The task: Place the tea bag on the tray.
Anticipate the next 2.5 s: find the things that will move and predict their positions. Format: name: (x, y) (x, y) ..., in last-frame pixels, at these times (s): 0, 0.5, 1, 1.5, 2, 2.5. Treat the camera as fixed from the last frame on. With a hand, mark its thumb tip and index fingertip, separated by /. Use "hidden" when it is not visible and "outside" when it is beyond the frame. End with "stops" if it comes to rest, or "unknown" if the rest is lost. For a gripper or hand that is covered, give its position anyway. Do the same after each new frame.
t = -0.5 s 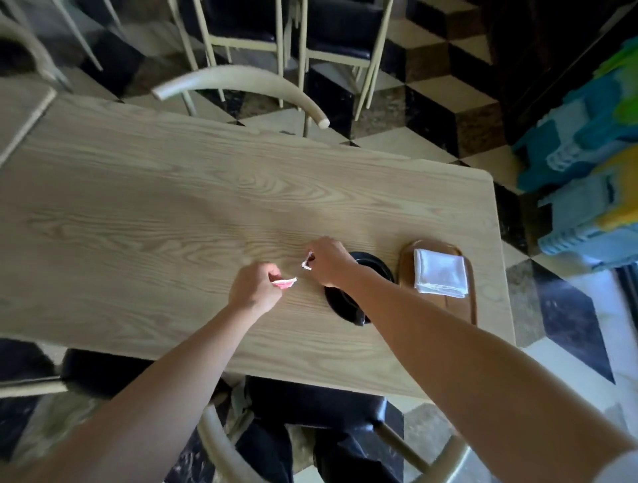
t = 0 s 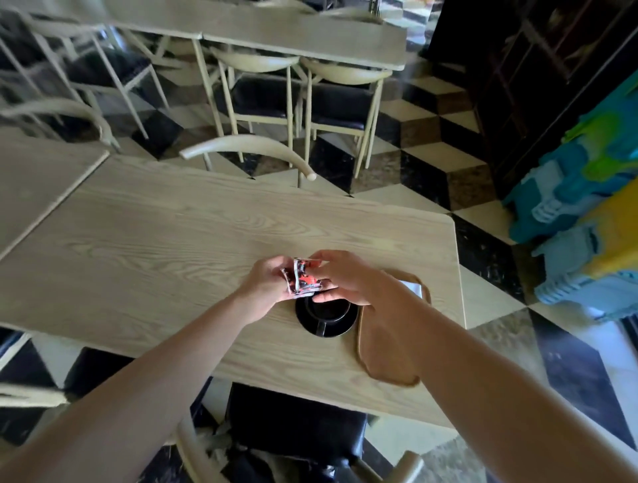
red tea bag packet: (294, 280) (304, 296) (336, 298) (384, 324) (384, 337) (389, 337)
red tea bag packet: (310, 276) (318, 283) (369, 294) (422, 332) (409, 344) (412, 345)
left hand: (299, 286)/(305, 273) (317, 293)/(329, 276) (334, 303)/(350, 289) (389, 330)/(383, 312) (380, 338)/(378, 325) (378, 333)/(378, 321)
right hand: (305, 274)/(303, 267) (309, 289)/(310, 282) (369, 297)/(364, 292) (426, 335)/(426, 331) (421, 342)/(412, 334) (433, 346)/(419, 341)

